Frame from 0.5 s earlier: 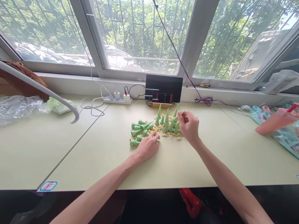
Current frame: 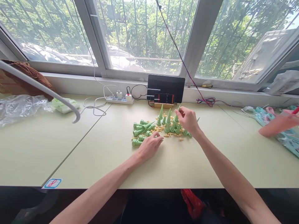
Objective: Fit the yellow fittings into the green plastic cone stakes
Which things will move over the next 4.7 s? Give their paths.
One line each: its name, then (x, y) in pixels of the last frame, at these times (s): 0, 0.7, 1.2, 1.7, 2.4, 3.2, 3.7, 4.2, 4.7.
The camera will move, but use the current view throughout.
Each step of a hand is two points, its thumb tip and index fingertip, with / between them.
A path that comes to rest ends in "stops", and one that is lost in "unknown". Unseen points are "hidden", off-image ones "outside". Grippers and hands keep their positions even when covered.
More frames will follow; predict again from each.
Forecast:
green plastic cone stake: hidden hidden (158, 143) (162, 139) (155, 132) (156, 133) (156, 130) stops
left hand: (161, 140)/(164, 141) (159, 139)/(164, 136) (161, 135)/(161, 136) (164, 142)/(163, 145) (157, 129)/(159, 132) (159, 129)/(155, 135) (162, 132)/(159, 131) (164, 135)/(163, 132) (164, 136)/(161, 134)
right hand: (176, 111)/(181, 117) (175, 115)/(177, 117) (168, 129)/(167, 131) (168, 137)/(167, 139) (166, 134)/(166, 136) stops

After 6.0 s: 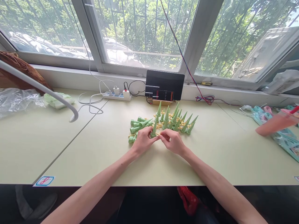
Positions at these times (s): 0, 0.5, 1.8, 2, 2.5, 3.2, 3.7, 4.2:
green plastic cone stake: (154, 129) (155, 129) (156, 129) (156, 128) (158, 128) (159, 128) (161, 129) (161, 130)
left hand: (160, 135)/(151, 137) (159, 136)/(154, 135) (157, 135)/(158, 131) (156, 134)/(159, 127) (158, 138)/(162, 126) (160, 137)/(161, 127) (162, 139)/(164, 128) (163, 138)/(161, 130)
right hand: (160, 136)/(161, 138) (161, 135)/(161, 137) (160, 135)/(161, 135) (159, 136)/(161, 136) (159, 138)/(161, 137) (161, 133)/(161, 137) (160, 132)/(165, 139) (161, 133)/(166, 141)

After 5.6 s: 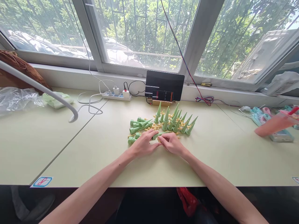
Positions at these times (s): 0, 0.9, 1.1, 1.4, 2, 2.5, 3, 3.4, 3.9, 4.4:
green plastic cone stake: (159, 135) (160, 132) (160, 134) (159, 136) (163, 130) (162, 129) (160, 135) (162, 132) (162, 130) (158, 137)
small yellow fitting: (158, 139) (160, 138) (159, 139) (158, 140) (160, 137) (162, 134) (162, 139) (162, 137) (163, 135) (161, 139)
left hand: (160, 143)/(161, 135) (163, 142)/(161, 131) (163, 143)/(161, 132) (163, 146)/(161, 137) (157, 132)/(162, 131) (159, 133)/(163, 130) (160, 136)/(162, 137) stops
right hand: (159, 138)/(165, 146) (161, 134)/(163, 143) (159, 135)/(163, 145) (158, 138)/(165, 147) (161, 134)/(163, 143) (163, 132)/(166, 140) (161, 137)/(166, 145) (162, 133)/(165, 142) (163, 133)/(164, 141) (160, 136)/(164, 145)

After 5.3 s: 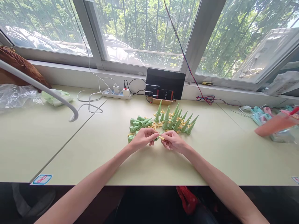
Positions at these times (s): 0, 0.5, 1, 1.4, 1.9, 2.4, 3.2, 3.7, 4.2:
green plastic cone stake: (158, 136) (160, 134) (162, 130) (161, 132) (162, 132) (162, 132) (161, 132) (160, 134) (159, 134)
left hand: (159, 135)/(160, 137) (159, 135)/(160, 136) (160, 138)/(163, 132) (160, 138)/(163, 134) (160, 137)/(163, 134) (160, 137)/(163, 132) (160, 135)/(163, 132) (159, 135)/(163, 134) (159, 132)/(164, 130)
right hand: (161, 135)/(164, 142) (162, 134)/(164, 142) (162, 133)/(164, 142) (162, 134)/(164, 143) (162, 134)/(163, 142) (162, 134)/(163, 142) (162, 133)/(164, 141) (161, 134)/(164, 142) (164, 127)/(164, 139)

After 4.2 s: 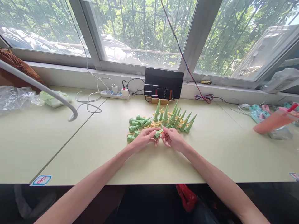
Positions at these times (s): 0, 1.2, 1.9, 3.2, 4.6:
left hand: (158, 132)/(163, 130) (159, 133)/(164, 129) (160, 141)/(161, 137) (160, 138)/(156, 133) (150, 131)/(151, 133)

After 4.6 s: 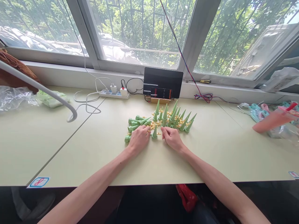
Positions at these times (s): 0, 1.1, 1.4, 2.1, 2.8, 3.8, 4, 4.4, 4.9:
green plastic cone stake: (155, 133) (155, 133) (155, 133) (155, 133) (154, 131) (150, 127) stops
small yellow fitting: (150, 129) (155, 129) (160, 132) (163, 129) (162, 127) (161, 128) (161, 129) (159, 130) (158, 131)
left hand: (149, 131)/(150, 133) (155, 132)/(154, 130) (158, 136)/(159, 133) (156, 131)/(153, 129) (155, 133)/(153, 136) (153, 128)/(152, 130) (153, 128)/(152, 131) (154, 129)/(153, 132) (155, 130)/(153, 132)
right hand: (162, 127)/(165, 139) (164, 129)/(161, 134) (161, 132)/(158, 136) (164, 128)/(165, 129) (163, 129)/(163, 127) (162, 129)/(162, 129) (161, 130)/(161, 130) (160, 131)/(160, 131) (159, 133)/(159, 132)

